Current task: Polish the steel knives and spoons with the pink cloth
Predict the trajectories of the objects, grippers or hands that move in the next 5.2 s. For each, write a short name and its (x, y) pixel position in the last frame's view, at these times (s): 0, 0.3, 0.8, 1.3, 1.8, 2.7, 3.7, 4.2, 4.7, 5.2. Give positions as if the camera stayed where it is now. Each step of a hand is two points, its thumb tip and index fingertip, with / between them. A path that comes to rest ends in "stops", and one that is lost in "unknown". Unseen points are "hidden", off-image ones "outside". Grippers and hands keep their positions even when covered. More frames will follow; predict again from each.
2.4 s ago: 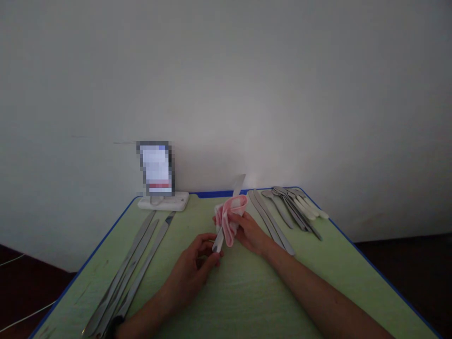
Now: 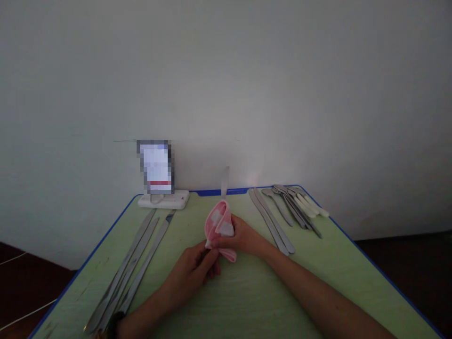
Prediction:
steel table knife: (221, 212) (221, 212) (222, 213) (228, 218) (227, 218) (235, 211) (232, 214) (233, 211) (233, 214) (231, 215)
pink and white cloth: (220, 227) (220, 227) (222, 226) (231, 215) (228, 216) (234, 217) (226, 226) (229, 220) stops
left hand: (220, 247)/(220, 263) (219, 246)/(219, 264) (220, 250)/(215, 270) (222, 255)/(214, 275) (219, 250)/(224, 257) (213, 238)/(216, 238) (221, 247)/(211, 247) (220, 248)/(221, 250) (220, 245)/(219, 255) (223, 250)/(220, 258)
right hand: (211, 244)/(214, 229) (212, 238)/(216, 231) (214, 228)/(222, 234) (227, 208)/(225, 212) (223, 214)/(222, 219) (234, 206)/(229, 212) (220, 227)/(220, 234) (224, 215)/(222, 222) stops

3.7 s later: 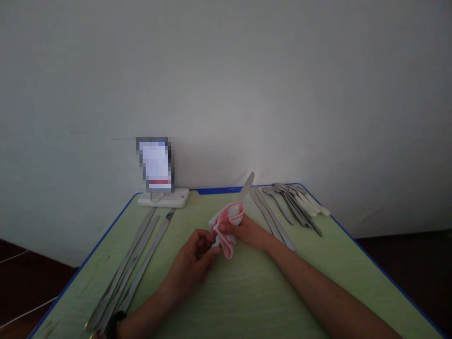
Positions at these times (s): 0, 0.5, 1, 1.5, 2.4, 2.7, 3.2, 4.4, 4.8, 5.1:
left hand: (221, 245)/(211, 245) (221, 246)/(221, 248) (220, 244)/(219, 254) (223, 249)/(220, 256) (215, 236)/(215, 252) (216, 238)/(216, 254) (217, 238)/(217, 253) (215, 237)/(214, 255) (221, 245)/(216, 265) (220, 244)/(217, 264)
right hand: (220, 226)/(220, 232) (225, 213)/(222, 221) stops

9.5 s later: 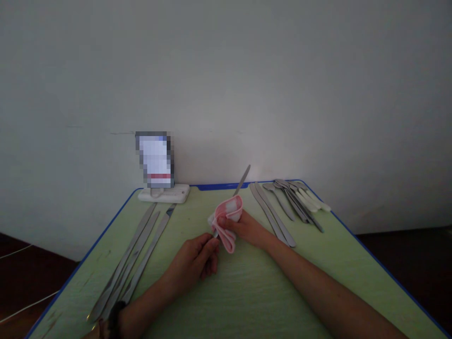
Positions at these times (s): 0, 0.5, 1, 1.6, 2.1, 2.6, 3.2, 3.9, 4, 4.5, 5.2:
steel table knife: (230, 203) (231, 205) (230, 206) (229, 207) (227, 208) (227, 214) (223, 225) (222, 228) (222, 228) (225, 227) (220, 228)
pink and white cloth: (225, 219) (227, 219) (227, 218) (226, 219) (225, 221) (227, 219) (233, 211) (227, 223) (228, 221) (241, 203) (229, 215)
left hand: (219, 238)/(217, 255) (220, 239)/(216, 255) (221, 239)/(215, 258) (221, 241)/(216, 259) (222, 241)/(220, 255) (225, 246)/(220, 255) (218, 240)/(206, 269) (225, 246)/(227, 254) (224, 245)/(225, 256) (223, 244)/(216, 264) (221, 243)/(218, 259)
right hand: (218, 220)/(219, 225) (220, 218)/(219, 223) (220, 217)/(219, 225) (220, 218)/(217, 227) (219, 221)/(218, 229) (222, 215)/(218, 227) (231, 203)/(225, 212) (219, 228)/(221, 229) (221, 223)/(221, 225) (244, 190)/(233, 202) (225, 209)/(222, 218)

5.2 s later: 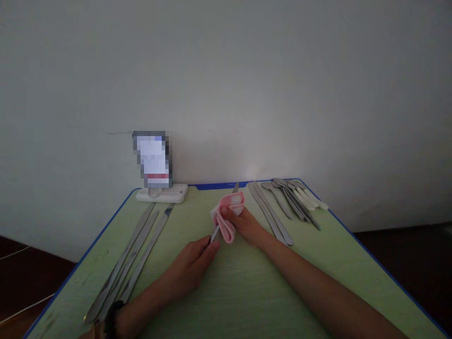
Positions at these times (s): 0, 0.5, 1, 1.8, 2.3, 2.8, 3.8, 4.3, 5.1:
steel table knife: (218, 227) (222, 226) (218, 226) (220, 221) (213, 217) (198, 212) (198, 211) (200, 212) (195, 211)
pink and white cloth: (227, 214) (237, 202) (228, 209) (235, 205) (236, 201) (225, 206) (217, 210) (215, 212) (216, 217)
left hand: (219, 242)/(216, 258) (222, 242)/(214, 261) (219, 238)/(217, 255) (209, 230)/(215, 252) (212, 229)/(209, 242) (202, 220)/(201, 232) (201, 219)/(200, 231) (202, 220)/(199, 235) (199, 217)/(202, 222)
right hand: (222, 207)/(220, 217) (238, 189)/(231, 200) (225, 202)/(224, 208) (235, 195)/(229, 202) (234, 195)/(230, 194) (226, 202)/(230, 192) (227, 210)/(223, 206) (228, 212)/(222, 204) (213, 221)/(210, 217)

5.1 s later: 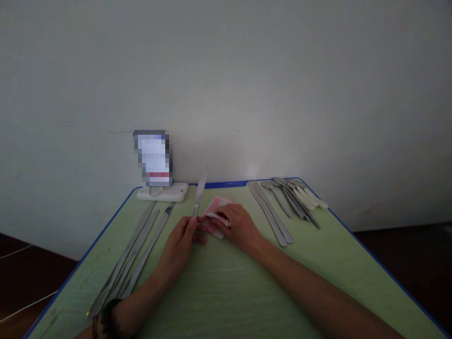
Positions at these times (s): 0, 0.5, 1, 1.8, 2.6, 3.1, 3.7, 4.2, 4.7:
steel table knife: (196, 210) (189, 209) (201, 210) (214, 215) (216, 218) (224, 223) (220, 225) (224, 225) (230, 226)
pink and white cloth: (217, 216) (211, 216) (214, 220) (224, 204) (216, 216) (219, 214) (222, 213) (231, 206) (241, 200)
left hand: (199, 216)/(202, 221) (193, 214)/(198, 211) (201, 220)/(206, 219) (211, 229)/(210, 238) (214, 231)/(211, 249) (216, 240)/(219, 247) (217, 239)/(218, 251) (218, 243)/(217, 257) (221, 246)/(220, 259)
right hand: (213, 220)/(211, 216) (216, 220)/(208, 214) (219, 216)/(215, 209) (233, 196)/(232, 194) (223, 211)/(220, 210) unknown

